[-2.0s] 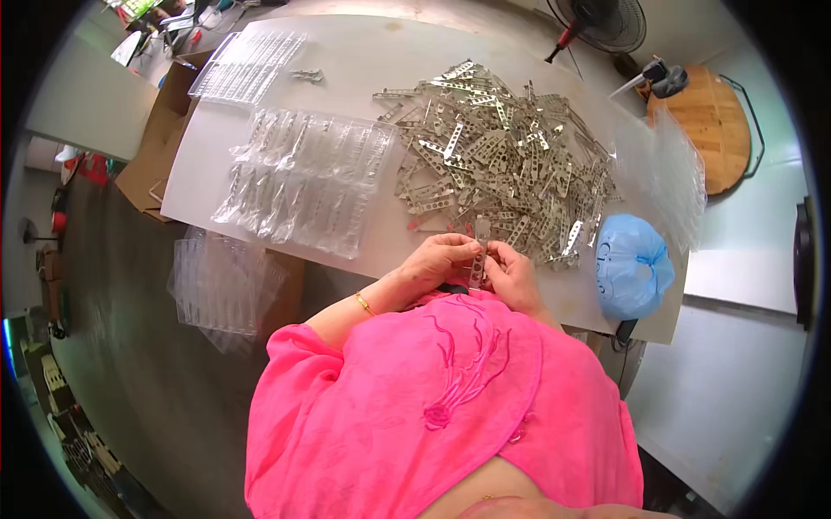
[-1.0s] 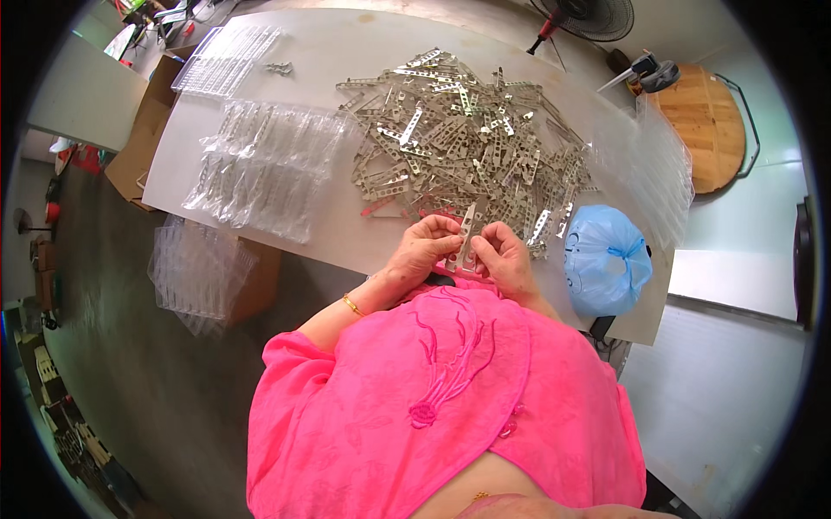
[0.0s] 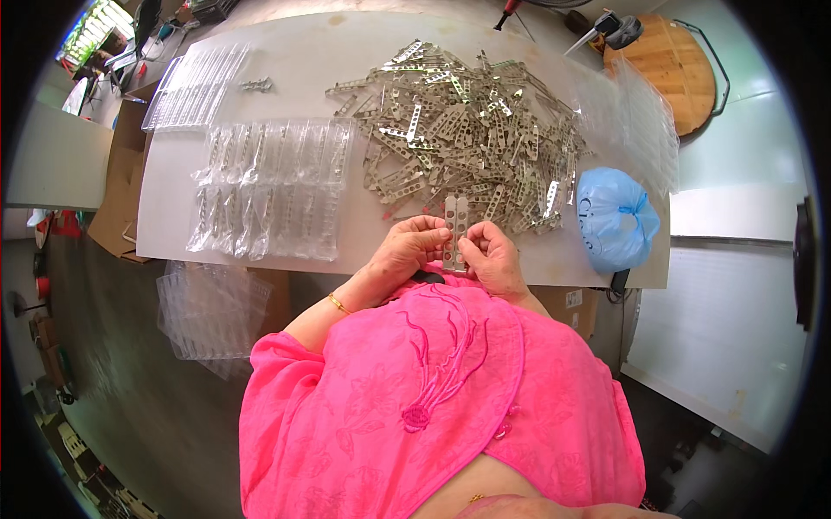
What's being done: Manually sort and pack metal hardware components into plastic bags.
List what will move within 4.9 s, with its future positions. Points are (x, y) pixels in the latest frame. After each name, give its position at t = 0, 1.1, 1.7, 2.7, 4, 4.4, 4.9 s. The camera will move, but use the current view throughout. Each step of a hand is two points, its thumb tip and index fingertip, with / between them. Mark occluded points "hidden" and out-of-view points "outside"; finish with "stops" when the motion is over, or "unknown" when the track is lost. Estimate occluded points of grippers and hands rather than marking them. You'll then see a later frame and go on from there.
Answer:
pair of perforated metal strips: (456, 232) (499, 238) (495, 235) (445, 239) (505, 240) (491, 242) (468, 250)
left hand: (447, 231)/(447, 228) (491, 237)/(490, 233) (488, 233)/(487, 230) (435, 236)/(436, 234) (503, 233)/(498, 227) (489, 232)/(482, 226) (469, 243)/(464, 237)
right hand: (464, 241)/(467, 242) (507, 246)/(511, 246) (503, 241)/(507, 242) (453, 246)/(457, 249) (512, 240)/(515, 242) (496, 243)/(498, 247) (476, 225)/(471, 215)

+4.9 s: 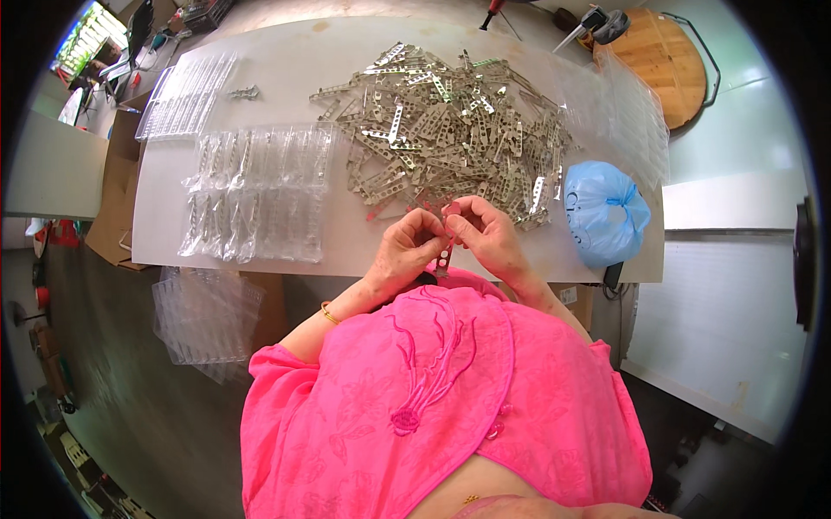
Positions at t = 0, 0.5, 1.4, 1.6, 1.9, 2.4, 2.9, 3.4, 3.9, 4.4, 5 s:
pair of perforated metal strips: (447, 245) (429, 235) hidden hidden hidden hidden hidden hidden (477, 200) (466, 195) (475, 205)
small clear plastic bag: hidden hidden hidden hidden hidden hidden hidden (616, 187) (531, 186) (515, 196) (520, 203)
left hand: (448, 239)/(443, 233) (434, 236)/(442, 243) (486, 222)/(487, 233) (492, 220)/(494, 230) (488, 225)/(491, 235) (492, 215)/(495, 225) (484, 212)/(486, 222) (464, 212)/(463, 227) (477, 205)/(482, 210) (469, 199)/(472, 212) (479, 209)/(482, 219)
right hand: (454, 220)/(449, 210) (446, 214)/(448, 196) (608, 215)/(607, 209) (595, 205)/(597, 198) (584, 199)/(588, 195) (584, 197)/(586, 198) (593, 203)/(594, 199) (642, 197)/(642, 192) (571, 190)/(568, 185) (550, 202)/(549, 181) (562, 195)/(559, 193)

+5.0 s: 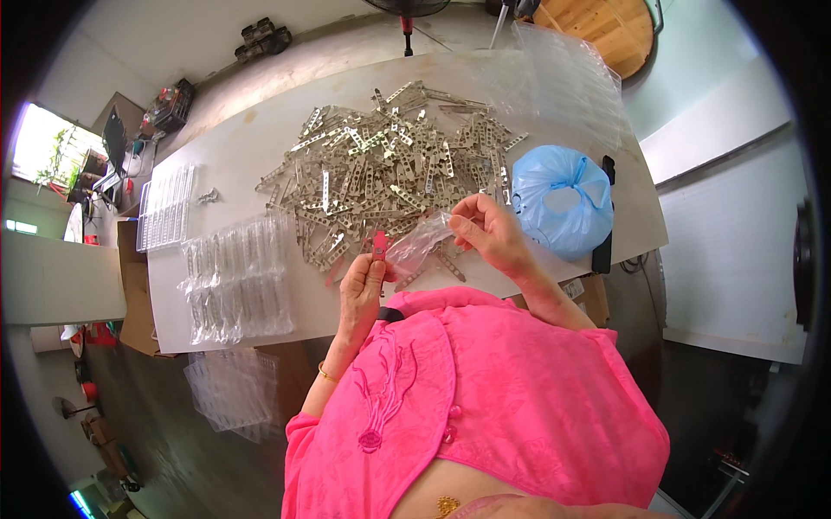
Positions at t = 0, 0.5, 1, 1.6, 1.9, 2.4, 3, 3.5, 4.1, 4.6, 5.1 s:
pair of perforated metal strips: (379, 258) (379, 265) (366, 268) (358, 265) (361, 264) (367, 263) (364, 268) (346, 279) (343, 288) (357, 273) (371, 262)
small clear plastic bag: (419, 243) (415, 253) (402, 259) (406, 249) (409, 251) (415, 250) (414, 246) (414, 248) (403, 265) (414, 261) (429, 236)
left hand: (383, 261)/(392, 268) (379, 269)/(386, 272) (364, 273)/(372, 275) (356, 266)/(368, 264) (360, 265)/(372, 265) (370, 266)/(383, 273) (365, 267)/(380, 273) (345, 277)/(361, 279) (341, 285)/(358, 289) (358, 274)/(372, 277) (373, 262)/(388, 264)
right hand: (456, 220)/(460, 217) (449, 230)/(452, 217) (430, 242)/(430, 239) (456, 231)/(457, 236) (458, 228)/(460, 234) (447, 231)/(450, 228) (439, 237)/(435, 240) (411, 257)/(414, 257) (396, 279)/(397, 275) (406, 272)/(406, 270) (425, 247)/(425, 249)

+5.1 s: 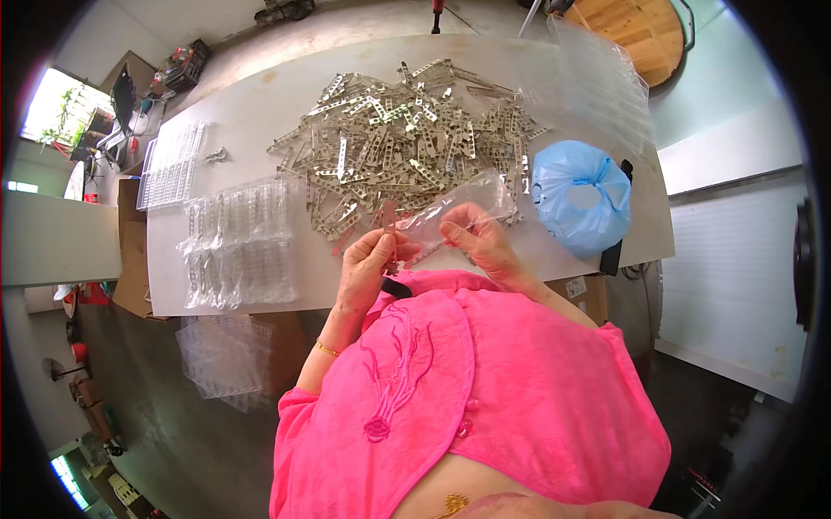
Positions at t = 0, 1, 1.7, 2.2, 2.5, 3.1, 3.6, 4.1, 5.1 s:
pair of perforated metal strips: (390, 235) (364, 261) (377, 263) (403, 258) (408, 256) (410, 256) (385, 251) (395, 254) (421, 235)
small clear plastic bag: (453, 214) (433, 227) (422, 236) (429, 233) (421, 224) (418, 236) (391, 245) (396, 253) (421, 240)
left hand: (392, 235)/(406, 239) (363, 269)/(379, 270) (378, 274)/(383, 245) (400, 267)/(404, 240) (406, 251)/(406, 253) (404, 254)/(403, 247) (380, 261)/(379, 255) (383, 269)/(385, 261) (399, 257)/(403, 258)
right hand: (448, 225)/(448, 228) (427, 226)/(424, 227) (394, 261)/(393, 253) (399, 276)/(394, 267) (420, 272)/(417, 265) (413, 270)/(406, 261) (409, 256)/(401, 246) (401, 258)/(401, 259) (452, 224)/(449, 226)

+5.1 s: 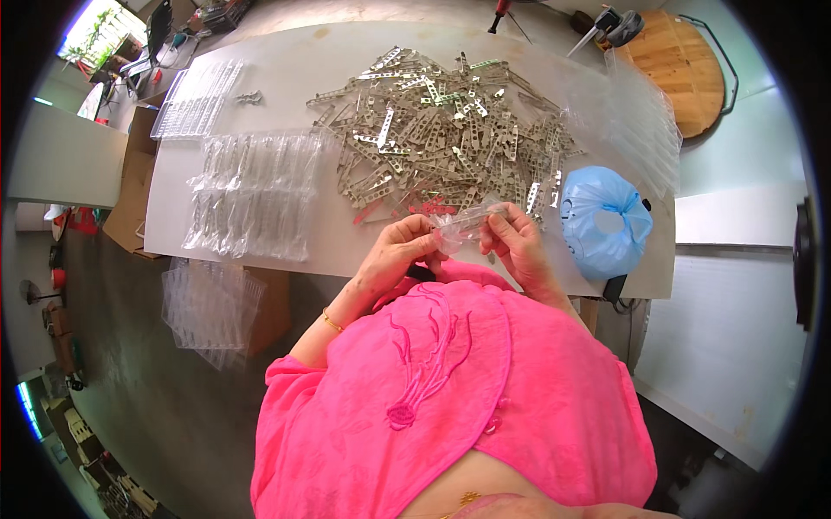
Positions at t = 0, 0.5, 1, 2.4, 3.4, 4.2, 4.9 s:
pair of perforated metal strips: (465, 219) (471, 219) (459, 219) (460, 216) (459, 215) (442, 217) (453, 222)
small clear plastic bag: (464, 224) (469, 224) (455, 224) (453, 221) (453, 222) (432, 220) (442, 226)
left hand: (440, 237)/(442, 239) (436, 232)/(437, 231) (425, 237)/(421, 241) (411, 221)/(413, 223) (413, 225)/(414, 223) (376, 210)/(378, 209) (395, 242)/(388, 241)

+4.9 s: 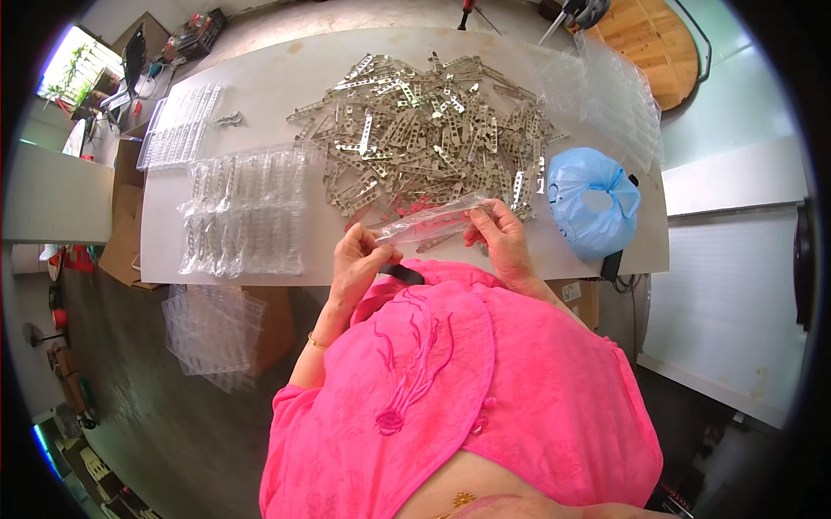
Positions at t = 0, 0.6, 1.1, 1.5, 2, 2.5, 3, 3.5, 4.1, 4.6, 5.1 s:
pair of perforated metal strips: (441, 218) (452, 223) (427, 235) (342, 238) (288, 212) hidden hidden hidden hidden hidden hidden
small clear plastic bag: (431, 223) (450, 222) (425, 235) (343, 234) (288, 211) hidden hidden hidden hidden hidden hidden
left hand: (387, 243)/(380, 244) (435, 241)/(435, 231) (414, 252)/(413, 244) (337, 256)/(337, 253) (289, 228)/(290, 229) (237, 187)/(238, 190) (252, 175)/(252, 176) (255, 176)/(256, 177) (361, 244)/(359, 243) (396, 268)/(392, 267) (390, 287)/(386, 287)
right hand: (476, 212)/(472, 214) (460, 225)/(455, 221) (430, 245)/(423, 238) (343, 232)/(332, 217) (135, 493)/(161, 509) (145, 410)/(149, 416) (421, 202)/(412, 183) (471, 224)/(456, 214) (538, 200)/(533, 198) (532, 198)/(530, 199) (483, 195)/(483, 194)

